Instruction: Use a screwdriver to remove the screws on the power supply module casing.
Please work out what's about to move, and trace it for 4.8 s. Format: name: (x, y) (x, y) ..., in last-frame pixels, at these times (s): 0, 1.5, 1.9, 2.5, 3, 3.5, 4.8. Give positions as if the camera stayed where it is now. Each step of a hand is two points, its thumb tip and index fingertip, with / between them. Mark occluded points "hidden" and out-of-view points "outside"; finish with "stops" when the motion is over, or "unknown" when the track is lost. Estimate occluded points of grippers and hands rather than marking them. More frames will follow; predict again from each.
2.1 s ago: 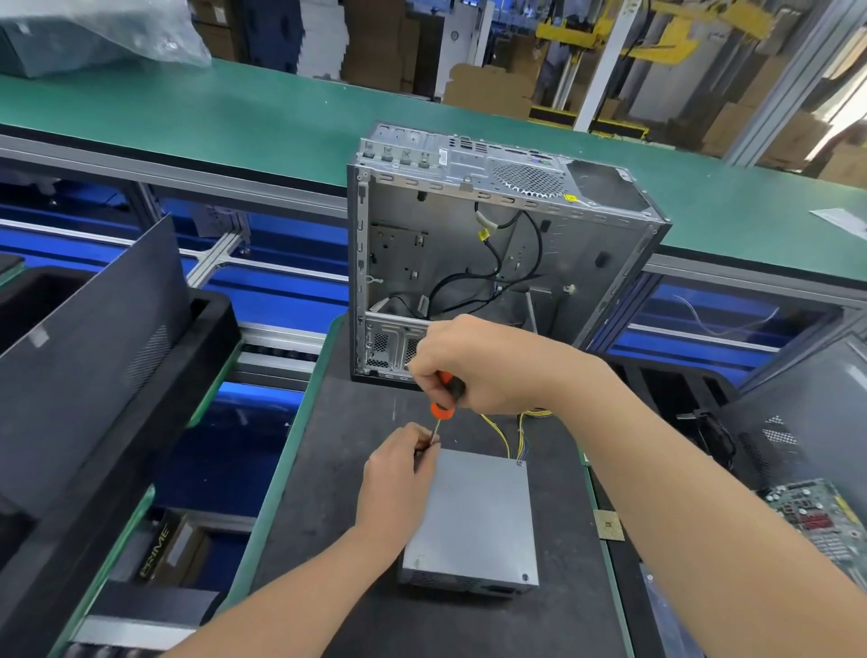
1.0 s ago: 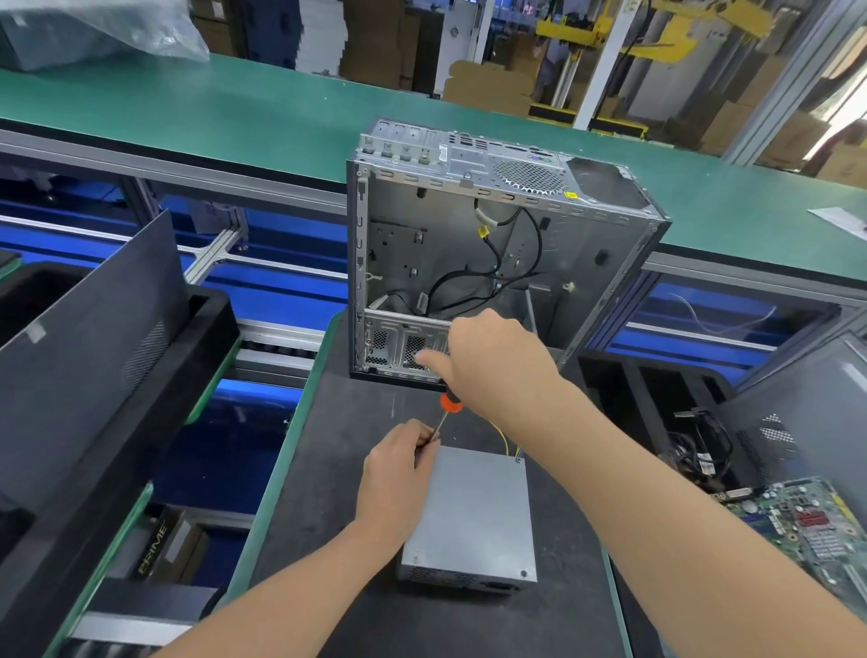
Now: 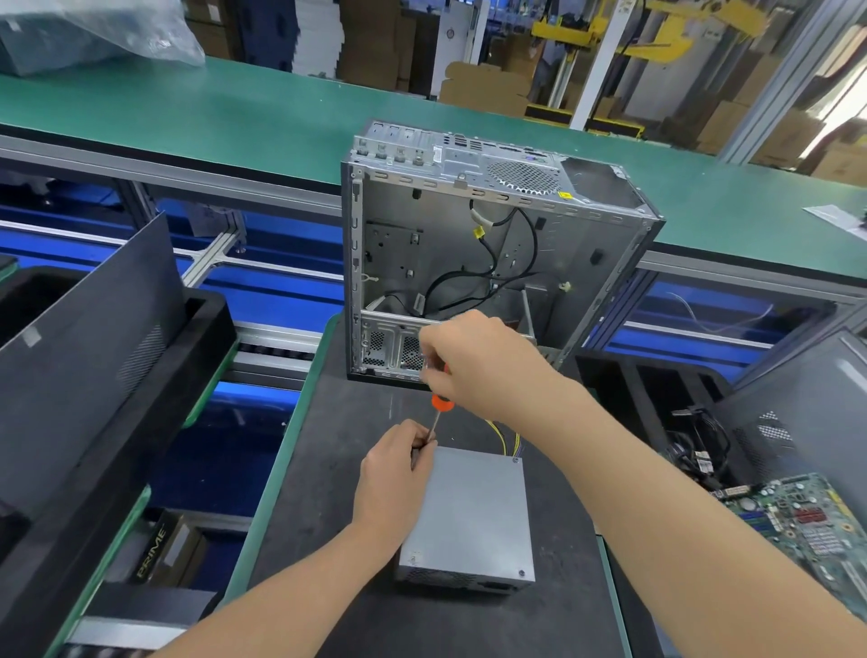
orange and black screwdriver: (442, 400) (472, 372) (503, 398) (562, 424) (566, 434) (555, 422) (545, 407)
small metal screw: (428, 442) (390, 413) (381, 430) hidden hidden hidden hidden
left hand: (430, 444)/(428, 452) (387, 429)/(392, 413) (374, 433)/(380, 421) (487, 452)/(520, 453) (487, 458)/(519, 456) (488, 461)/(515, 458) (518, 455)/(509, 455)
right hand: (429, 365)/(444, 364) (476, 364)/(467, 350) (506, 392)/(502, 379) (564, 405)/(568, 404) (568, 416)/(573, 413) (549, 403)/(561, 389) (548, 395)/(541, 389)

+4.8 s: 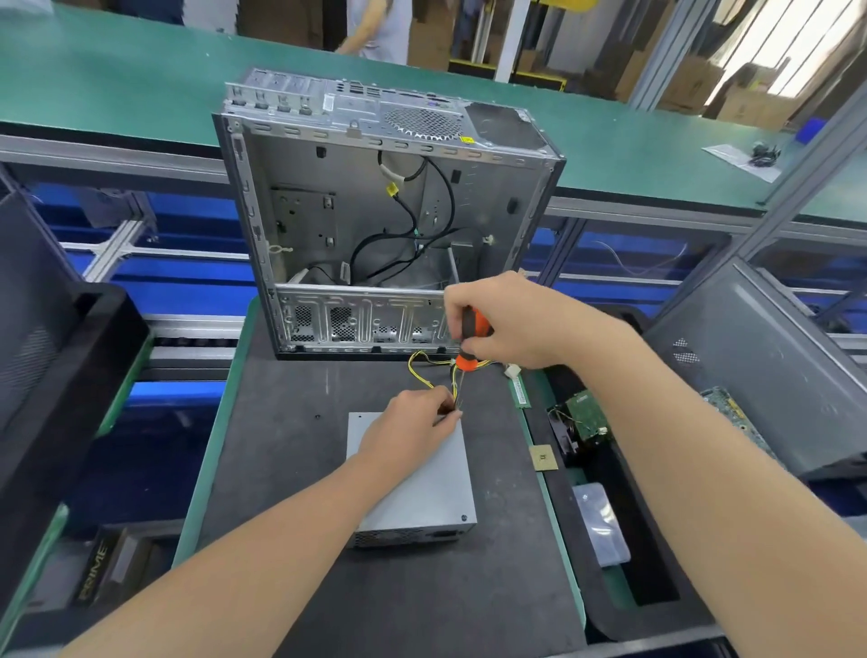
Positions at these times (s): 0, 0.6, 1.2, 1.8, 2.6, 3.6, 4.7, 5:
right hand: (470, 345)/(461, 339) (450, 305)/(492, 313) (455, 338)/(479, 332) (488, 362)/(466, 374) (480, 369)/(448, 371) (437, 310)/(489, 319) (449, 330)/(457, 328) (469, 359)/(445, 343)

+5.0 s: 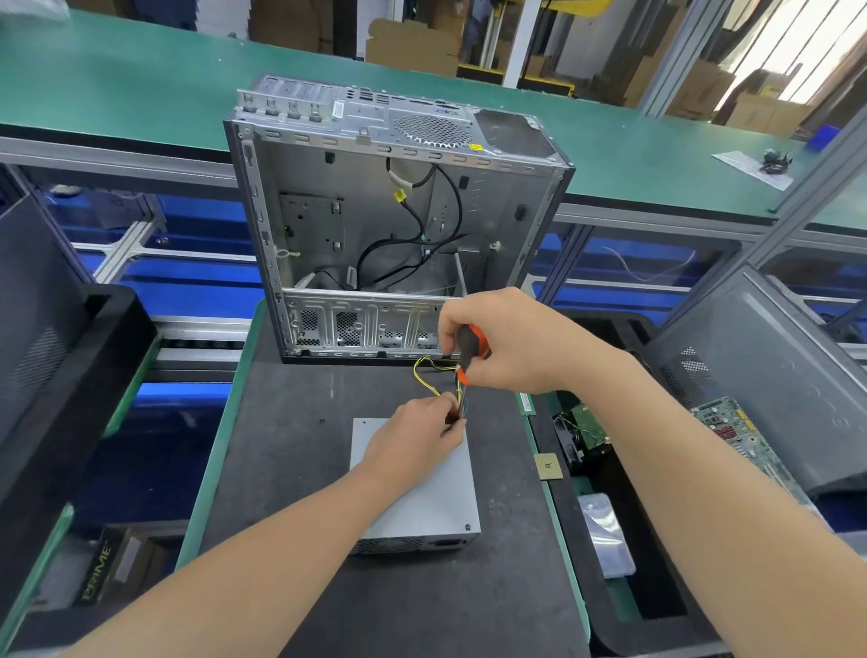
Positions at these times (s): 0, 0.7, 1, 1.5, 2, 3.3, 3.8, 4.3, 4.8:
orange and black screwdriver: (465, 366) (465, 358) (467, 354) (471, 371) (476, 377) (410, 365) (405, 367) (392, 415) (419, 476)
small metal screw: (458, 418) (459, 417) (459, 416) (457, 419) (457, 417) (315, 422) (317, 420) (323, 425) (323, 425)
left hand: (460, 417)/(449, 422) (463, 412)/(446, 416) (464, 410)/(445, 412) (457, 418)/(449, 420) (454, 414)/(449, 418) (316, 423)/(311, 423) (304, 426)/(312, 417) (329, 473)/(329, 471) (357, 524)/(344, 526)
right hand: (475, 367)/(452, 351) (463, 353)/(453, 338) (463, 359)/(451, 340) (463, 348)/(460, 339) (450, 333)/(493, 340) (411, 362)/(417, 339) (414, 362)/(416, 344) (394, 391)/(398, 366) (423, 451)/(426, 427)

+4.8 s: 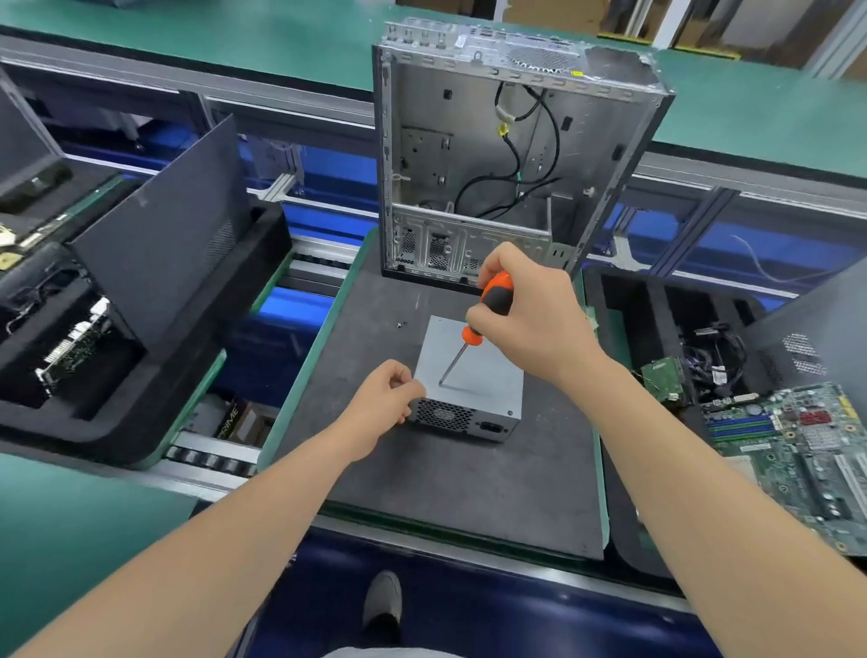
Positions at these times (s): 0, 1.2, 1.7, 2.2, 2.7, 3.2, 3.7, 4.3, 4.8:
orange and black screwdriver: (474, 331) (564, 364) (558, 348) (534, 361) (549, 365) (530, 359) (535, 361) (538, 330) (557, 330)
left hand: (421, 389)/(411, 388) (481, 399)/(517, 413) (515, 417)/(510, 414) (511, 414)/(502, 414) (517, 412)/(511, 415) (516, 414)/(506, 418) (516, 412)/(504, 415) (516, 409)/(507, 417) (517, 412)/(509, 408)
right hand: (481, 313)/(486, 291) (571, 344)/(581, 322) (536, 343)/(560, 346) (524, 349)/(517, 345) (541, 297)/(578, 313) (539, 359)/(516, 360) (545, 303)/(563, 319) (507, 330)/(530, 328) (503, 348)/(563, 349)

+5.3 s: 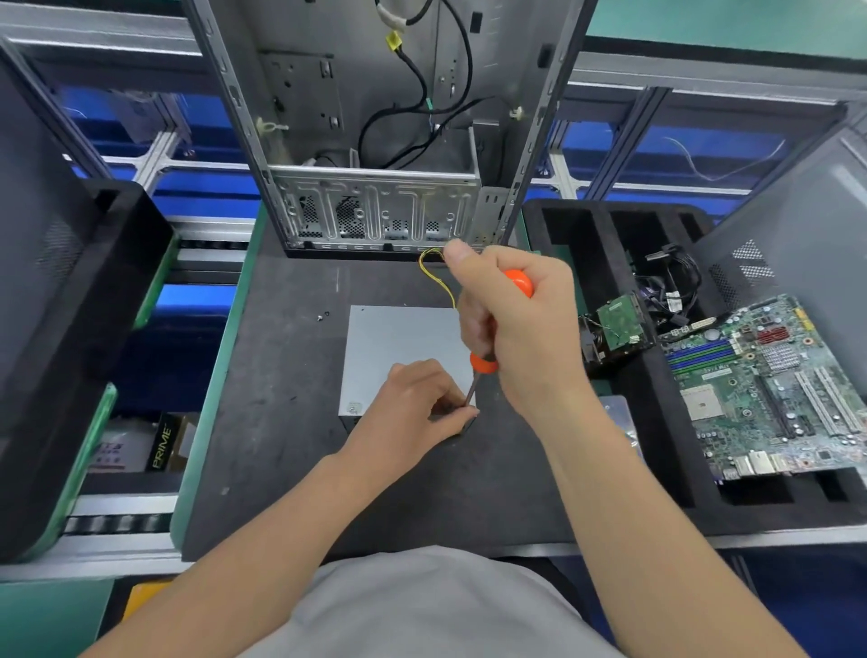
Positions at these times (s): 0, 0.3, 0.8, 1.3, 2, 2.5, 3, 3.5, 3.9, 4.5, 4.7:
orange and black screwdriver: (486, 353) (505, 362) (489, 361) (490, 362) (484, 351) (486, 355) (486, 353) (485, 353) (485, 345) (502, 344) (499, 343)
right hand: (452, 254)/(491, 325) (472, 323)/(533, 337) (455, 302)/(517, 311) (503, 363)/(490, 362) (464, 315)/(475, 307) (485, 354)/(468, 328) (465, 322)/(477, 318) (445, 326)/(478, 307) (462, 305)/(487, 298) (469, 273)/(539, 297) (479, 291)/(514, 297)

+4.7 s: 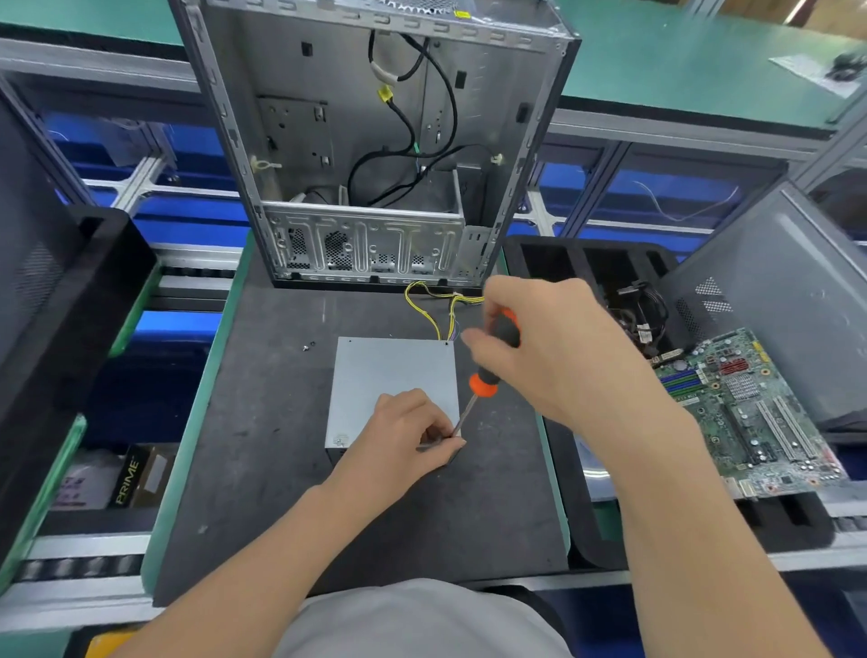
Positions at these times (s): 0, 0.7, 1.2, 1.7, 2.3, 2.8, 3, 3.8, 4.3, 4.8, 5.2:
orange and black screwdriver: (485, 379) (472, 373) (488, 379) (484, 383) (476, 387) (470, 388) (478, 405) (472, 398) (469, 395) (468, 400) (470, 386)
left hand: (461, 442)/(446, 441) (455, 418)/(452, 412) (440, 452)/(453, 436) (438, 451)/(451, 437) (444, 450)/(451, 442) (449, 444)/(451, 446) stops
right hand: (466, 329)/(499, 335) (472, 373)/(456, 354) (491, 371)/(483, 349) (489, 370)/(481, 350) (487, 383)/(472, 366) (479, 387)/(458, 360) (490, 414)/(468, 413) (497, 399)/(464, 402) (449, 347)/(475, 354) (473, 405)/(448, 397) (454, 351)/(463, 342)

